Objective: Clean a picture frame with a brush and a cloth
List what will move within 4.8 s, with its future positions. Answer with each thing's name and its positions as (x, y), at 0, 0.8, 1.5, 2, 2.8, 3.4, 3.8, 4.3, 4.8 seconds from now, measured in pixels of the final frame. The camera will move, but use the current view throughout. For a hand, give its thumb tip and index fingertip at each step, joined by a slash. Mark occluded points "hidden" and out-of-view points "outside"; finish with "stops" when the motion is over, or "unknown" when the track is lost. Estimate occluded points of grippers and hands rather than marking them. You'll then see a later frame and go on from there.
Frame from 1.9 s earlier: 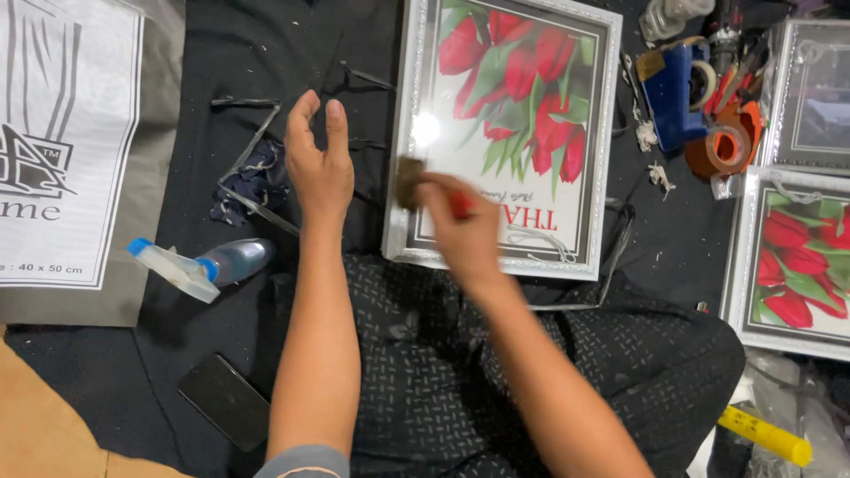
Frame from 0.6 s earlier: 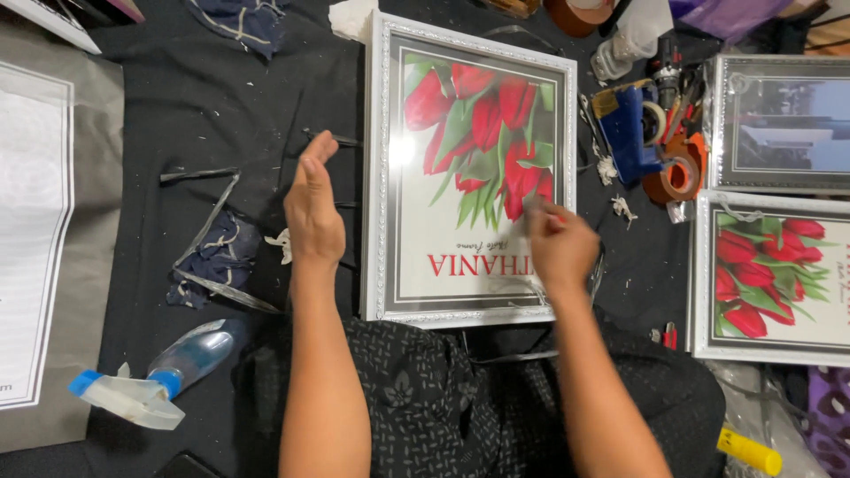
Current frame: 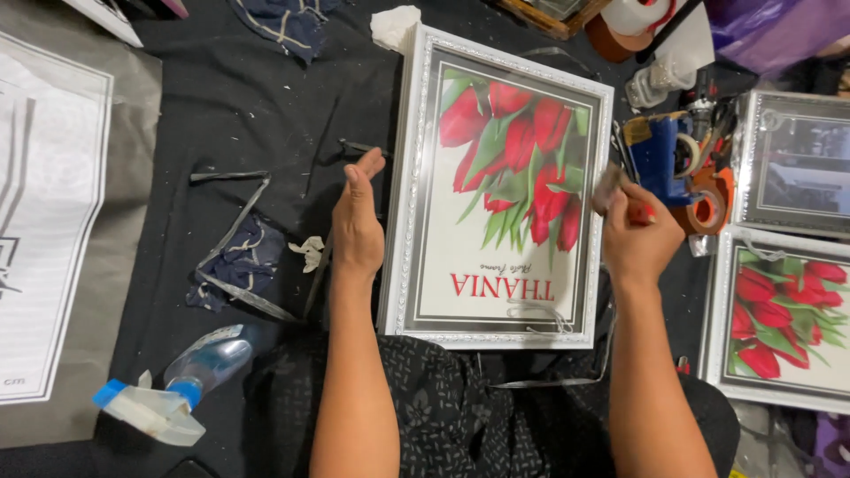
paintbrush with red-tipped wooden handle: (620, 199) (636, 121) (609, 63) (449, 23) (500, 51) (432, 307) (435, 68) (538, 213) (514, 378)
left hand: (347, 171)/(377, 151) (380, 168)/(400, 161) (388, 176)/(394, 166) (381, 171)/(389, 163) (368, 172)/(384, 161) (319, 174)/(346, 155) (319, 170)/(345, 157) (338, 175)/(362, 161) (340, 363)/(340, 301)
right hand: (617, 197)/(623, 188) (621, 118)/(624, 108) (607, 57)/(601, 54) (462, 18)/(460, 31) (503, 33)/(517, 38) (441, 313)/(427, 302) (440, 62)/(435, 53) (553, 211)/(553, 208) (506, 382)/(503, 367)

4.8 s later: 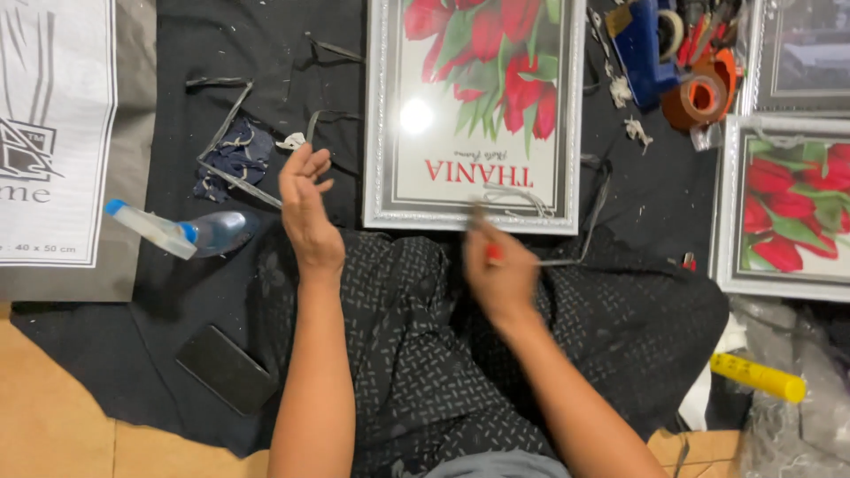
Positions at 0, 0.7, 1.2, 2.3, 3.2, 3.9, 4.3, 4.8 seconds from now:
paintbrush with red-tipped wooden handle: (483, 232) (612, 238) (607, 44) outside outside outside outside (576, 32)
left hand: (301, 176)/(307, 144) (371, 99)/(335, 96) (361, 67)/(329, 64) (350, 53)/(356, 69) (339, 48)/(356, 58) (356, 56)/(372, 67) (376, 53)/(374, 56) (378, 60)/(368, 68)
right hand: (475, 235)/(473, 225) (618, 231)/(614, 224) (621, 23)/(622, 31) outside outside outside outside (584, 20)/(588, 24)

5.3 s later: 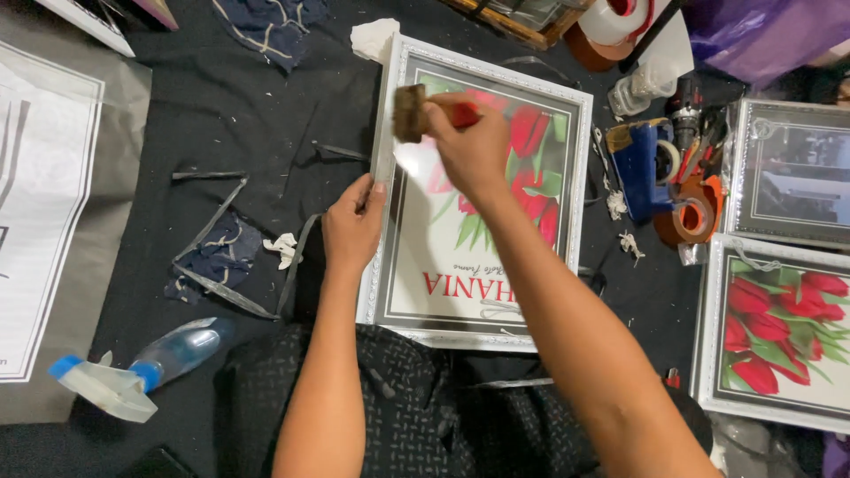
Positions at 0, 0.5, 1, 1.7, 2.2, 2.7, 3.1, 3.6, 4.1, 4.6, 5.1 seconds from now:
paintbrush with red-tipped wooden handle: (428, 114) (541, 168) (511, 131) (385, 168) (555, 235) (456, 197) (520, 241) (467, 223) (466, 267) (592, 332) (413, 355)
left hand: (382, 183)/(370, 178) (381, 182)/(371, 176) (367, 182)/(364, 176) (342, 173)/(347, 170) (351, 172)/(358, 167) (370, 202)/(353, 174) (457, 240)/(423, 186) (469, 272)/(435, 191) (452, 278)/(435, 219) (458, 301)/(441, 237) (449, 312)/(433, 258)
right hand: (429, 111)/(427, 102) (539, 172)/(545, 165) (508, 131)/(510, 122) (384, 164)/(386, 155) (550, 237)/(555, 231) (456, 199)/(459, 187) (514, 244)/(519, 234) (451, 224)/(461, 209) (460, 269)/(460, 251) (582, 328)/(585, 315) (400, 367)/(401, 348)

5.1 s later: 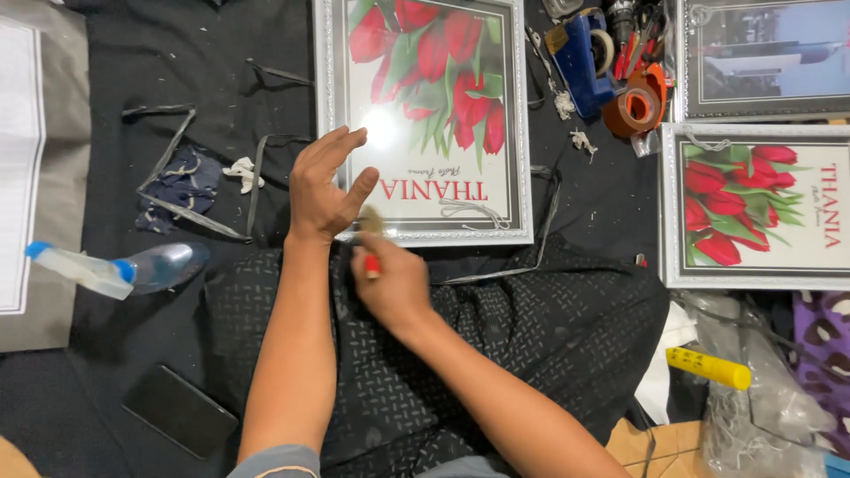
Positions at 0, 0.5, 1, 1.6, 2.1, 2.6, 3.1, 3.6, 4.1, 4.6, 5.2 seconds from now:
paintbrush with red-tipped wooden handle: (371, 242) (489, 241) (329, 224) outside (470, 181) (545, 226) (533, 43) (582, 26) (563, 145) (570, 181) (570, 181)
long tattered white cloth scrap: (563, 102) (563, 102) (563, 102) (563, 102) (563, 102) (563, 102) (563, 102) (563, 102) (563, 102) (563, 102) (614, 109)
left hand: (382, 173)/(366, 134) (313, 139)/(333, 111) (229, 98)/(264, 75) (285, 67)/(297, 71) (449, 195)/(445, 181) (545, 233)/(547, 219) (528, 60)/(528, 42) (579, 42)/(579, 23) (557, 200)/(544, 214) (575, 129)/(571, 122) (625, 106)/(617, 105)
right hand: (359, 253)/(358, 238) (479, 247)/(479, 233) (320, 221)/(314, 213) outside (465, 163)/(464, 147) (636, 104)/(617, 110) (660, 99)/(639, 99) (665, 82)/(648, 80) (576, 151)/(567, 155) (671, 129)/(673, 121) (637, 106)/(630, 108)

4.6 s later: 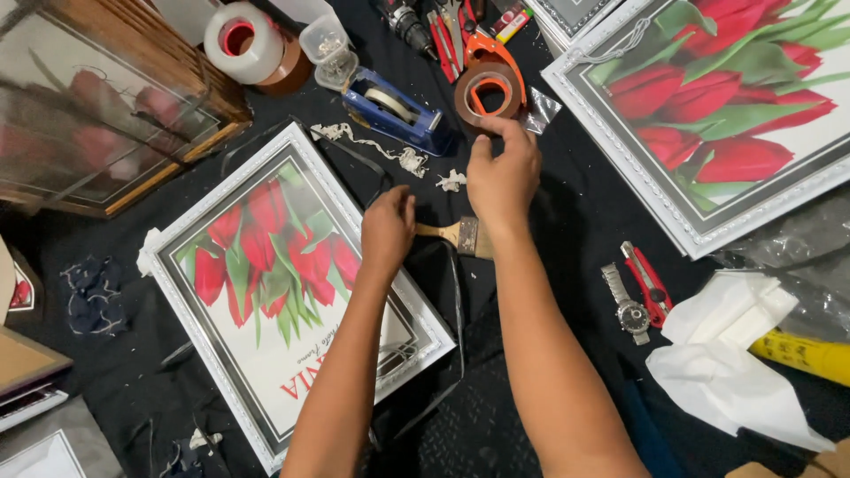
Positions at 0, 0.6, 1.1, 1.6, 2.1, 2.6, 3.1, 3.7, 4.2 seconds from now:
long tattered white cloth scrap: (410, 161) (419, 161) (444, 185) (469, 175) (448, 147) (479, 136) (442, 157) (439, 156) (419, 150)
small tattered white cloth scrap: (452, 181) (452, 181) (452, 181) (452, 181) (452, 181) (465, 194) (445, 180) hidden hidden
left hand: (410, 198)/(407, 189) (404, 171)/(405, 168) (373, 171)/(364, 159) (449, 182)/(452, 176) (425, 154)/(422, 141) (465, 197)/(454, 181) (422, 165)/(432, 164) (432, 161)/(433, 155) (410, 159)/(404, 152)
right hand: (480, 142)/(480, 127) (415, 162)/(426, 153) (461, 164)/(479, 131) (537, 114)/(542, 98) (454, 147)/(459, 141) (485, 149)/(484, 134) (452, 164)/(452, 151) (435, 164)/(437, 146) (432, 182)/(426, 174)

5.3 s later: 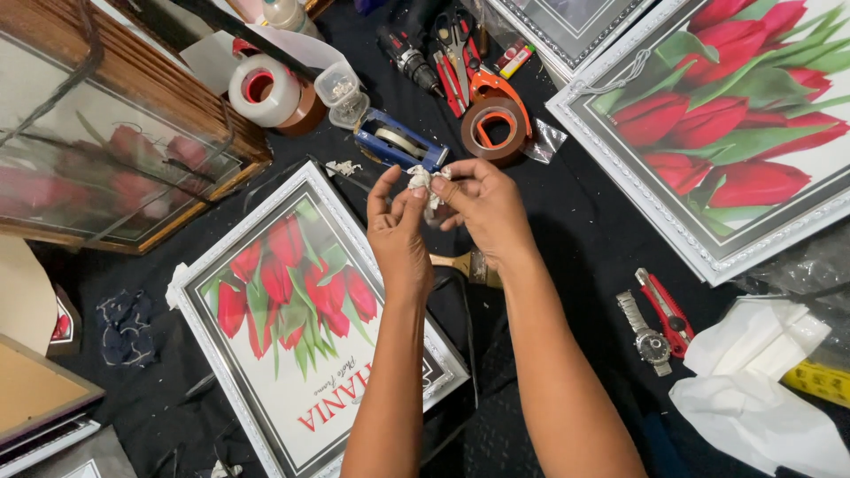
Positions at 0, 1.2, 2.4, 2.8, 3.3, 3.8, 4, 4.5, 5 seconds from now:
long tattered white cloth scrap: (425, 183) (382, 253) (335, 451) (307, 466) (402, 369) (270, 464) (344, 405) (317, 400) (357, 352)
left hand: (420, 188)/(401, 173) (363, 260)/(349, 243) (243, 408)/(246, 401) (241, 415)/(237, 407) (182, 404)/(194, 386) (156, 411)/(192, 381) stops
right hand: (432, 178)/(443, 173) (387, 261)/(387, 247) (334, 463)/(338, 457) (313, 472)/(316, 468) (401, 379)/(405, 363) (285, 468)/(263, 467) (351, 409)/(340, 404) (318, 405)/(319, 397) (360, 360)/(361, 353)

